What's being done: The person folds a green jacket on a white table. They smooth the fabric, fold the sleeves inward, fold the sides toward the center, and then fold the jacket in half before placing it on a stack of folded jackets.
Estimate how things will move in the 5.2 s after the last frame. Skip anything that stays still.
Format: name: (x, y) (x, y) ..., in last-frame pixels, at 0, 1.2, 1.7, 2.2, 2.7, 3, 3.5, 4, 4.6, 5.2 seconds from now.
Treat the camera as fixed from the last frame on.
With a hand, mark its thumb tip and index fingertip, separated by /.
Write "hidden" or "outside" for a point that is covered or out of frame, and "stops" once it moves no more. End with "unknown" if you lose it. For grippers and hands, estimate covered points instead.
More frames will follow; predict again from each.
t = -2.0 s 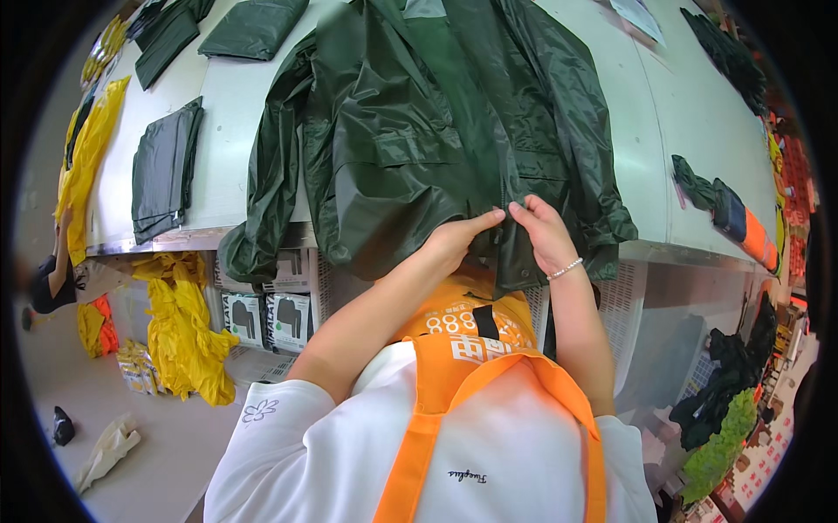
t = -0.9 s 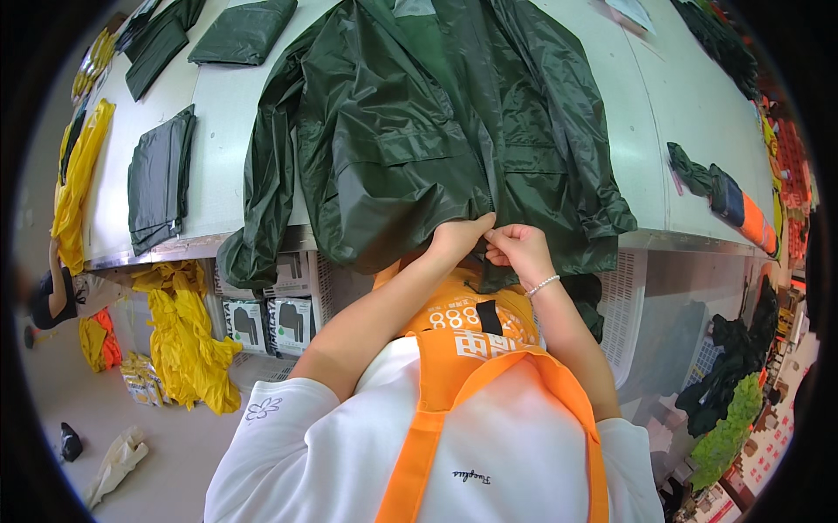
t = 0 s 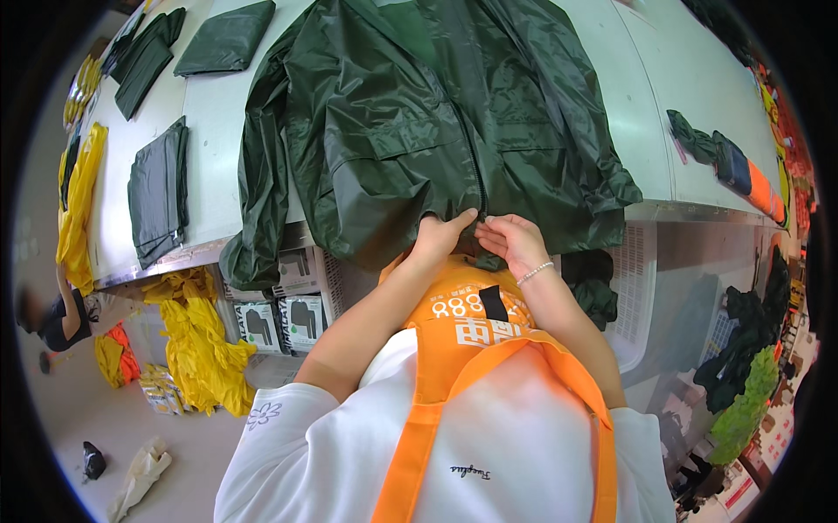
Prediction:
dark green rain jacket: (439, 131) (419, 130) (415, 140) (419, 146) (422, 150) (412, 146) (407, 133) (388, 116) (378, 98) (422, 108)
left hand: (471, 205)/(465, 214) (470, 243)/(456, 231) (449, 255)/(435, 242) (454, 256)/(435, 246) (458, 273)/(443, 262) (454, 300)/(443, 290) (386, 169)/(387, 186) (343, 49)/(349, 47) (325, 34)/(322, 16) (330, 33)/(328, 33)
right hand: (490, 217)/(489, 221) (461, 149)/(453, 148) (466, 152)/(457, 149) (449, 166)/(453, 157) (419, 91)/(417, 89) outside (387, 27)/(390, 18) (369, 33)/(368, 30) (355, 22)/(358, 24) (625, 65)/(629, 57)

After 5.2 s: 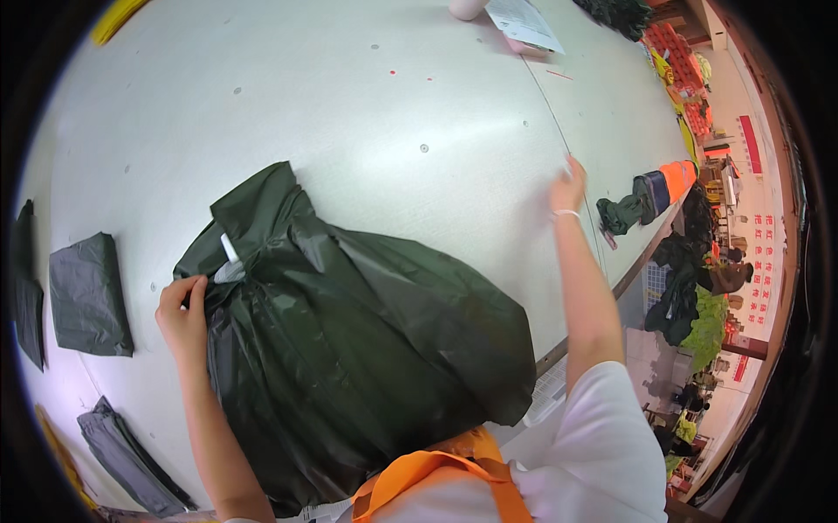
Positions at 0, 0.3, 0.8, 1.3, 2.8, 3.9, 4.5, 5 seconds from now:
dark green rain jacket: (360, 346) (355, 345) (355, 341) (314, 350) (302, 366) (304, 357) (306, 365) (313, 369)
pink-handled thread snips: (609, 239) (599, 236) (598, 245) (268, 260) (538, 160) (535, 187) stops
left hand: (199, 282)/(196, 282) (187, 291)/(187, 292) (191, 288)/(189, 288) (199, 275)/(197, 271) (217, 407)/(229, 409) (245, 280)/(231, 304) (245, 281)/(253, 299) (267, 309)/(258, 334)
right hand: (564, 171)/(568, 157) (603, 241)/(606, 231) (599, 252)/(602, 246) (305, 255)/(303, 225) (534, 165)/(550, 160) (286, 266)/(291, 242) (257, 279)/(257, 271) (257, 275)/(264, 265)

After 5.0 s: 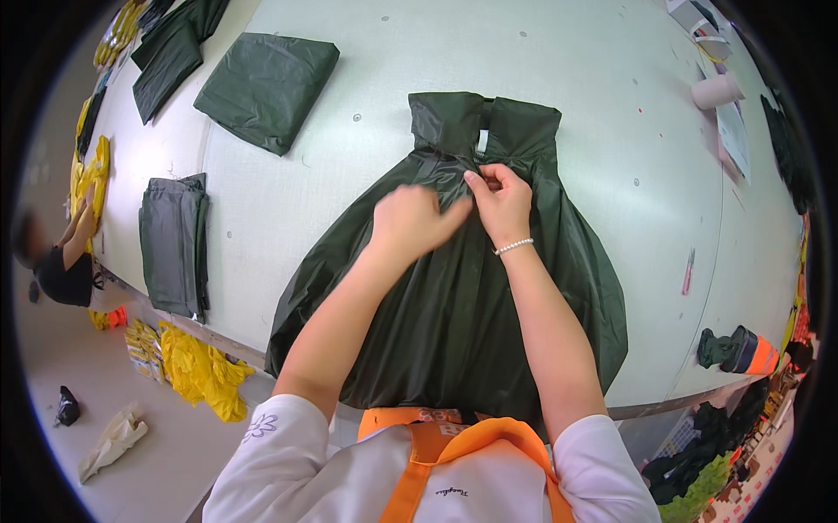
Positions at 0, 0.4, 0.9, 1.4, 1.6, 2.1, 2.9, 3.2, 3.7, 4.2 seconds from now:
dark green rain jacket: (458, 281) (454, 264) (456, 270) (459, 267) (458, 259) (462, 277) (452, 279) (457, 280) stops
pink-handled thread snips: (689, 271) (689, 271) (689, 271) (689, 271) (689, 271) (689, 271) (451, 152) (419, 140) (565, 147) (691, 281)
left hand: (463, 206)/(431, 220) (450, 283)/(426, 291) (453, 282)/(429, 301) (450, 289)/(444, 258) (457, 293)/(455, 260) (405, 164)/(389, 140) (411, 145)/(408, 142) (412, 143)/(409, 143) (378, 297)/(377, 299) (367, 350)/(339, 311)
right hand: (470, 176)/(477, 173) (457, 304)/(464, 304) (459, 312)/(462, 298) (450, 317)/(466, 307) (448, 307)/(466, 297) (633, 237)/(639, 230) (466, 163)/(467, 146) (439, 150)/(446, 144) (566, 154)/(570, 140) (653, 293)/(669, 276)

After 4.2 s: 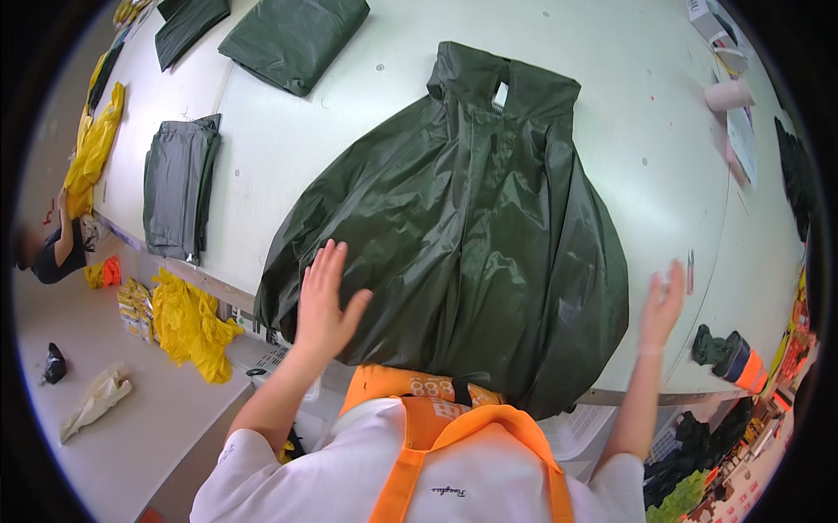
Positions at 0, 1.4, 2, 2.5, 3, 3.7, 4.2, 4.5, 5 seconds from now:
dark green rain jacket: (465, 242) (483, 215) (482, 220) (501, 245) (494, 265) (483, 271) (475, 264) (485, 259) (492, 258)
left hand: (366, 292)/(343, 247) (472, 252)/(457, 261) (478, 240)/(469, 252) (489, 238)/(488, 248) (432, 352)/(429, 375) (449, 394)/(455, 387) (458, 406)/(459, 401) (457, 396)/(458, 390) (463, 399)/(462, 397)
right hand: (657, 277)/(674, 263) (485, 268)/(488, 260) (478, 261)/(480, 250) (488, 270)/(490, 257) (484, 324)/(498, 299) (460, 411)/(460, 404) (458, 418)/(460, 415) (463, 409)/(464, 407) (470, 410)/(471, 408)

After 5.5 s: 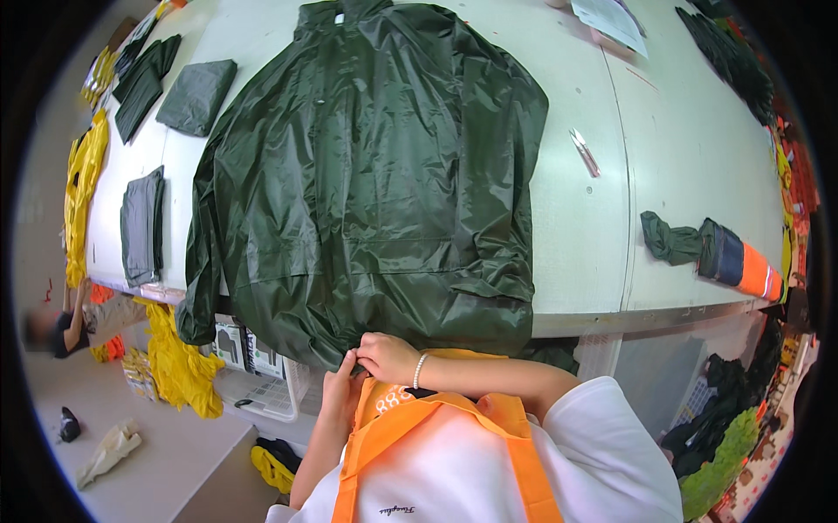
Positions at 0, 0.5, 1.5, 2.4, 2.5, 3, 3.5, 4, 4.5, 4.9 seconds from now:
dark green rain jacket: (367, 190) (377, 184) (370, 180) (341, 228) (340, 230) (357, 202) (306, 220) (298, 418) (298, 460) (214, 431)
pink-handled thread snips: (585, 153) (585, 153) (627, 154) (629, 173) stops
left hand: (348, 354)/(356, 352) (343, 367)/(340, 362) (343, 364)/(334, 368) (366, 365)/(354, 355) (367, 367)/(354, 356) (338, 368)/(339, 368) (284, 238)/(261, 225) outside (161, 507)/(150, 491) (191, 430)/(185, 425)
right hand: (360, 357)/(359, 356) (569, 173)/(560, 162) (621, 174)/(630, 162) (363, 358)/(360, 353) (362, 359)/(360, 355) (356, 266)/(351, 253) (382, 166)/(371, 143) (392, 271)/(407, 218) (647, 436)/(652, 424) unknown

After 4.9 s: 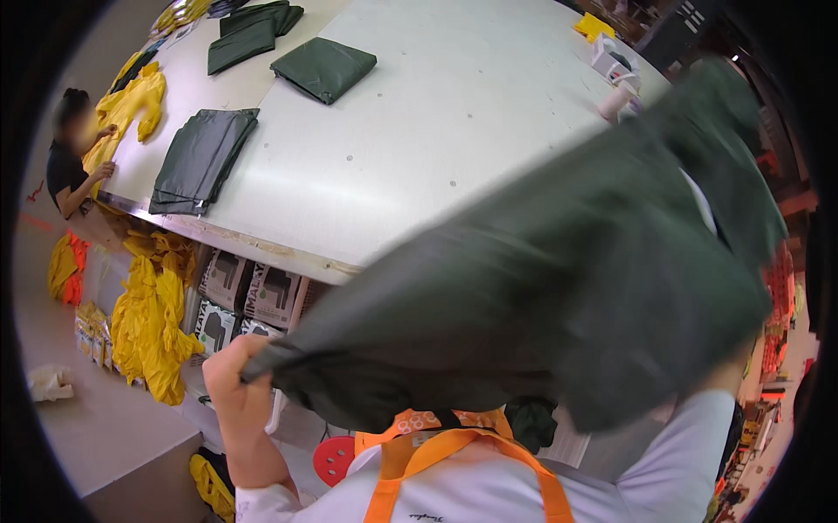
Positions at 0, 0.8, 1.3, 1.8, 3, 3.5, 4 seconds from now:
dark green rain jacket: (537, 288) (485, 197) (488, 209) (467, 235) (478, 188) (456, 171) (469, 183)
left hand: (291, 339)/(285, 329) (288, 176)/(273, 167) (462, 103)/(448, 91) (416, 72)/(416, 64) (426, 79)/(414, 81) (391, 152)/(382, 126) (384, 121)/(375, 99)
right hand: (772, 128)/(763, 116) (524, 234)/(530, 208) (638, 208)/(649, 205) (641, 211)/(650, 207) (601, 185)/(606, 193) (582, 226)/(595, 209) (561, 196)/(576, 181)

